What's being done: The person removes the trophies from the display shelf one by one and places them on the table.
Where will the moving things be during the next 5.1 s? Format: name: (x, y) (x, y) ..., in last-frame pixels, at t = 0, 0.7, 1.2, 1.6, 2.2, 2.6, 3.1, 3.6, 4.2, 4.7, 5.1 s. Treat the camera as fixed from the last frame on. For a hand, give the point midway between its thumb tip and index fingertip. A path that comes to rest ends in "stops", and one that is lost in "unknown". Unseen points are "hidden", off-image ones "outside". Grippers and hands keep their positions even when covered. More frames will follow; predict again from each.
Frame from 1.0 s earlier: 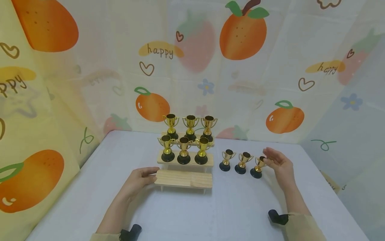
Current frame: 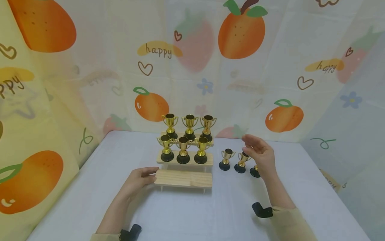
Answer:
small gold trophy: (202, 150) (202, 150) (202, 150) (202, 150) (201, 150) (201, 150) (205, 151) (213, 152) (224, 152) (226, 158) (226, 163)
right hand: (240, 142) (210, 143) (203, 142) (201, 142) (197, 146) (197, 145) (201, 146) (210, 146) (221, 148) (224, 153) (224, 159)

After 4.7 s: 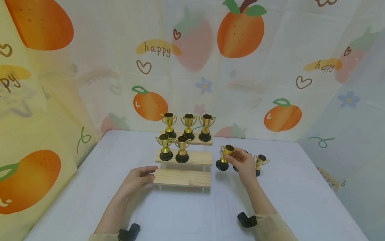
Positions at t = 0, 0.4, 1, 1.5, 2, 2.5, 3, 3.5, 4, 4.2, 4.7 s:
small gold trophy: (225, 157) (225, 162) (226, 166) (226, 169) stops
right hand: (223, 152) (223, 158) (224, 162) (223, 164) (223, 166) (223, 166) (223, 166) (223, 167) (222, 164) (223, 161) (225, 157)

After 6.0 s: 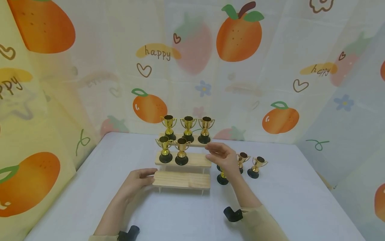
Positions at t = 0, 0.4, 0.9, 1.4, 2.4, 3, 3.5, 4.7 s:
small bronze trophy: (182, 151) (182, 151) (182, 151) (182, 151) (183, 151) (190, 150) (198, 151) (231, 149)
right hand: (204, 149) (193, 147) (183, 145) (179, 143) (180, 144) (187, 143) (196, 144) (230, 143)

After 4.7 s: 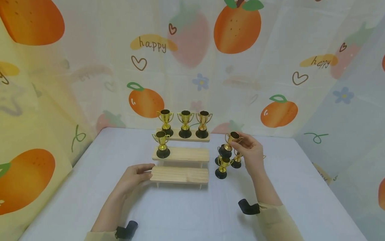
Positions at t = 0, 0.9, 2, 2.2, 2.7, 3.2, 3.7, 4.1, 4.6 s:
small bronze trophy: (229, 144) (243, 148) (242, 163) (241, 165) (240, 167) stops
right hand: (228, 138) (242, 141) (240, 156) (238, 158) (237, 160) stops

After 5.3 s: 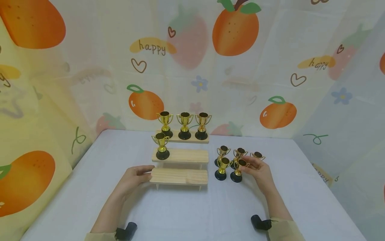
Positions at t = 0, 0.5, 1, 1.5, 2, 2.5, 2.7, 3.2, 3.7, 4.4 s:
right hand: (238, 162) (241, 155) (233, 148) (207, 145) (182, 146) (168, 139) (164, 139) (159, 137) stops

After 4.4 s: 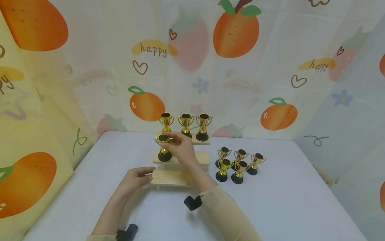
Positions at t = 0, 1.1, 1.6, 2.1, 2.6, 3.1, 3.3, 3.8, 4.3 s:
small gold trophy: (164, 148) (186, 148) (198, 149) (212, 148) (229, 147) (248, 147) (255, 150) (265, 156) (267, 161)
right hand: (159, 138) (182, 139) (195, 139) (210, 138) (228, 138) (249, 138) (255, 141) (266, 147) (267, 152)

